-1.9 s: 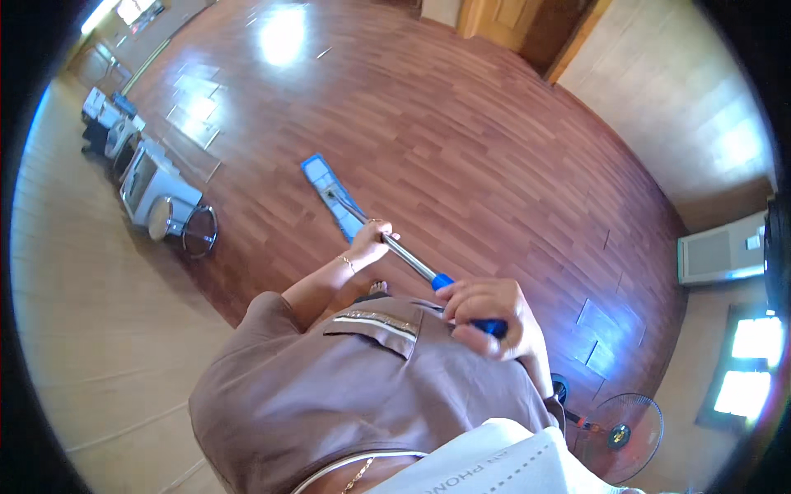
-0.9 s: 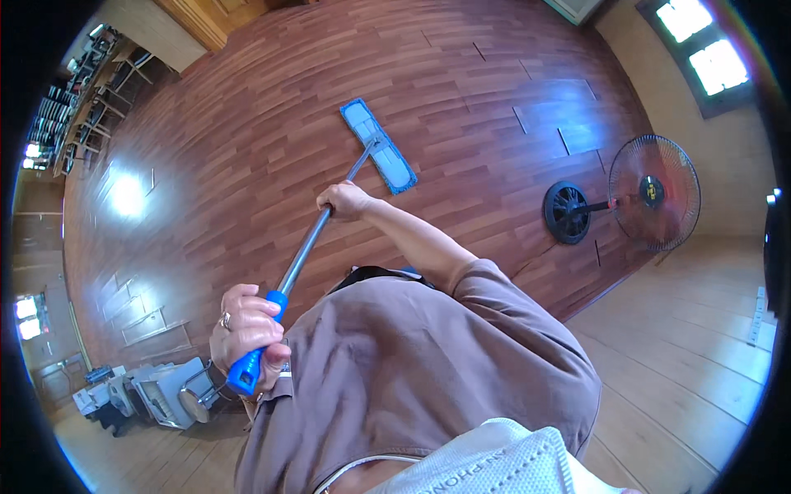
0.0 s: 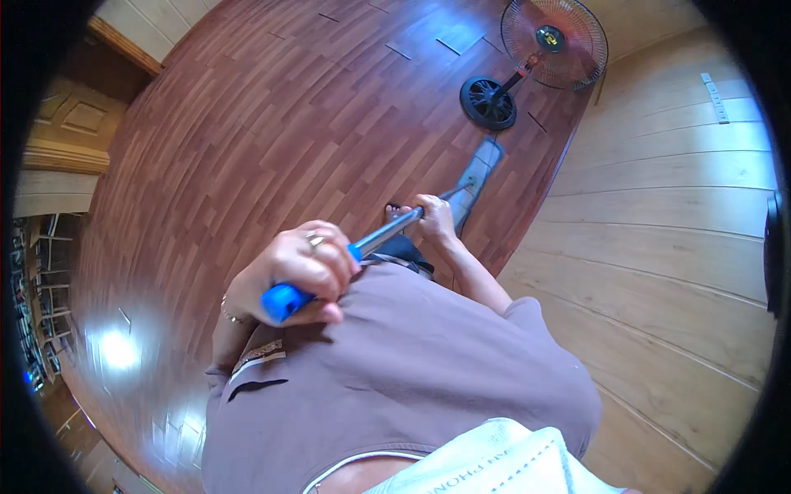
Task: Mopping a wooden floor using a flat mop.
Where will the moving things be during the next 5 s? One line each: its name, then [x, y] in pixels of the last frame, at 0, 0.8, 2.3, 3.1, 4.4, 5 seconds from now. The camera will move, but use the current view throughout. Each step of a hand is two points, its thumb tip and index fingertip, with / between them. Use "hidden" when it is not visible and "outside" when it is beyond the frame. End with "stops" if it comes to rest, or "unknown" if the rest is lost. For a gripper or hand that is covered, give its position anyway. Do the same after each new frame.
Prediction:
blue flat mop with metal handle: [471, 183] [440, 122] [233, 159] [326, 349] [348, 421] [226, 236]
left hand: [350, 328]/[328, 302] [307, 199]/[282, 180] [376, 92]/[342, 95] [388, 188]/[378, 203] [340, 332]/[343, 339] [339, 143]/[330, 155]
right hand: [401, 210]/[417, 213] [379, 168]/[391, 170] [363, 56]/[299, 70] [643, 100]/[597, 57] [392, 306]/[381, 297] [486, 78]/[455, 59]

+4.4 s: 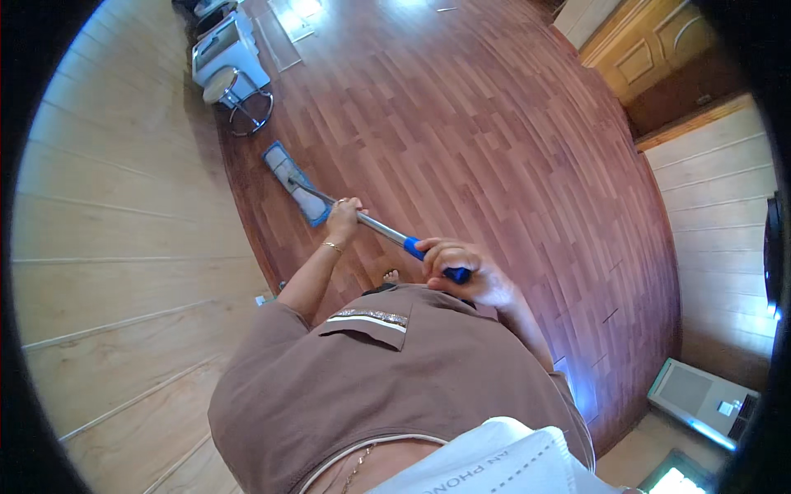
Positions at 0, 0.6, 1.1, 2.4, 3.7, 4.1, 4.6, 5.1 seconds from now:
blue flat mop with metal handle: [294, 182] [515, 164] [575, 227] [292, 138] [464, 49] [569, 81] [594, 189] [622, 255]
left hand: [367, 210]/[358, 210] [532, 279]/[525, 268] [547, 345]/[550, 342] [374, 180]/[371, 177] [467, 132]/[471, 108] [510, 125]/[522, 122] [492, 137]/[514, 105] [560, 205]/[576, 185]
right hand: [429, 287]/[441, 281] [574, 407]/[590, 389] [555, 438]/[566, 431] [454, 205]/[449, 199] [476, 138]/[479, 139] [474, 117]/[493, 96] [490, 170]/[497, 168] [536, 215]/[538, 209]

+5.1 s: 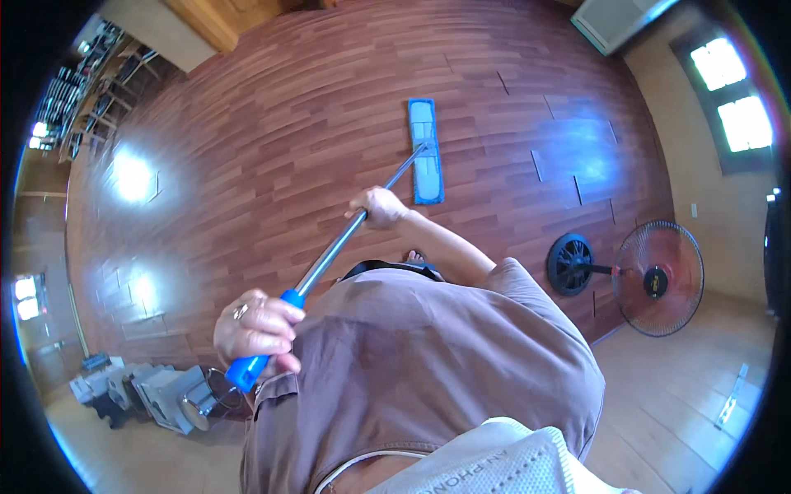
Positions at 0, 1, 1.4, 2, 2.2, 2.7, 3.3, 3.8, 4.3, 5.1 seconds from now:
blue flat mop with metal handle: [424, 147] [514, 238] [505, 211] [493, 94] [439, 73] [276, 151] [268, 211] [441, 154] [553, 211] [453, 140]
left hand: [306, 375]/[285, 349] [362, 293]/[378, 264] [396, 249]/[389, 225] [451, 182]/[439, 168] [419, 176]/[405, 166] [315, 312]/[295, 306] [252, 490]/[227, 482] [259, 346]/[249, 318] [413, 271]/[402, 243] [457, 327]/[438, 313]
right hand: [358, 223]/[352, 216] [450, 231]/[460, 232] [463, 207]/[467, 205] [453, 141]/[455, 130] [420, 133]/[416, 125] [299, 213]/[298, 208] [276, 321]/[267, 316] [374, 217]/[375, 211] [475, 227]/[481, 225] [418, 193]/[424, 187]

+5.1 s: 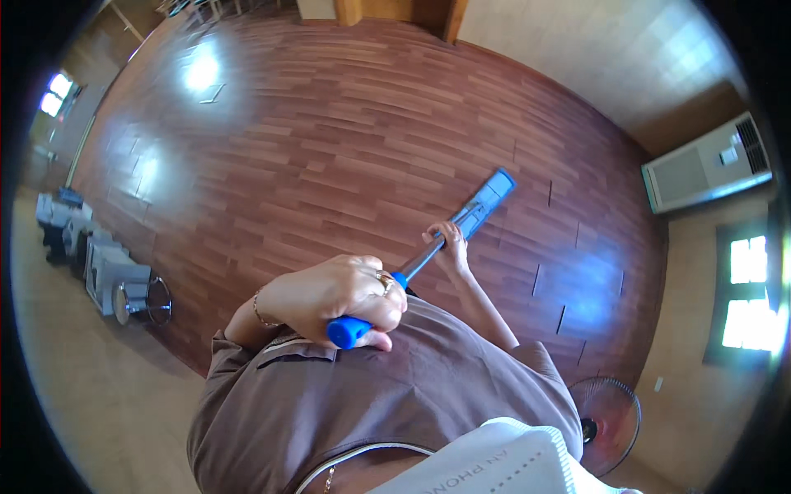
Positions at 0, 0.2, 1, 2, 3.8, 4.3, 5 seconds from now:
blue flat mop with metal handle: [476, 207] [441, 183] [305, 222] [209, 384] [308, 204] [393, 207] [246, 163]
left hand: [387, 352]/[378, 331] [403, 354]/[390, 335] [418, 246]/[407, 239] [306, 332]/[304, 334] [405, 258]/[401, 253] [471, 308]/[476, 299] [334, 187]/[333, 187]
right hand: [423, 237]/[431, 235] [403, 228]/[412, 225] [480, 364]/[519, 310] [346, 443]/[309, 401] [403, 422]/[414, 397] [469, 448]/[486, 428] [310, 252]/[319, 233]

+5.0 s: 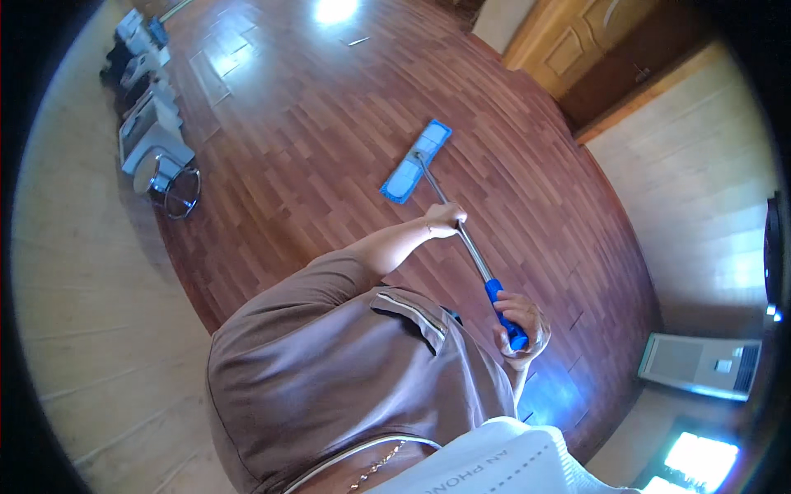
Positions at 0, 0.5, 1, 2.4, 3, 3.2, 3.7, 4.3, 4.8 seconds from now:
blue flat mop with metal handle: [417, 158] [264, 199] [195, 274] [438, 102] [562, 233] [563, 249] [572, 273] [535, 371] [428, 438]
left hand: [455, 225]/[453, 225] [349, 224]/[348, 221] [270, 268]/[271, 269] [428, 178]/[429, 166] [434, 232]/[466, 198] [459, 252]/[508, 173] [532, 266]/[531, 244] [509, 259]/[533, 249] [433, 324]/[447, 332]
right hand: [490, 322]/[505, 311] [426, 287]/[428, 280] [332, 289]/[326, 284] [405, 197]/[413, 191] [447, 225]/[467, 204] [479, 216]/[491, 210] [483, 229]/[489, 232] [475, 292]/[473, 300] [417, 366]/[413, 374]

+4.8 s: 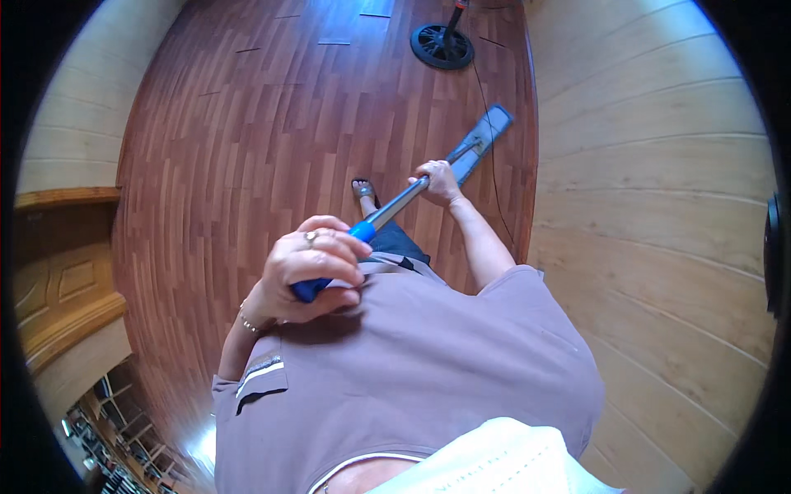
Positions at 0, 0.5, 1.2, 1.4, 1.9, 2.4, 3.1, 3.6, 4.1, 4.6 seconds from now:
blue flat mop with metal handle: [476, 143] [484, 207] [359, 187] [351, 184] [492, 178] [570, 277] [500, 341] [318, 320] [247, 343] [399, 286]
left hand: [360, 301]/[355, 285] [337, 333]/[326, 322] outside/[291, 487] outside/[303, 490] [439, 446]/[416, 428] outside/[485, 478] outside outside outside [272, 491]/[252, 473]
right hand: [408, 182]/[417, 180] [410, 221]/[425, 222] [308, 255]/[307, 250] [295, 260]/[294, 257] [379, 214]/[389, 212] [446, 262]/[456, 264] [415, 307]/[428, 309] [305, 316]/[312, 306] [259, 354]/[260, 349] [331, 287]/[332, 283]

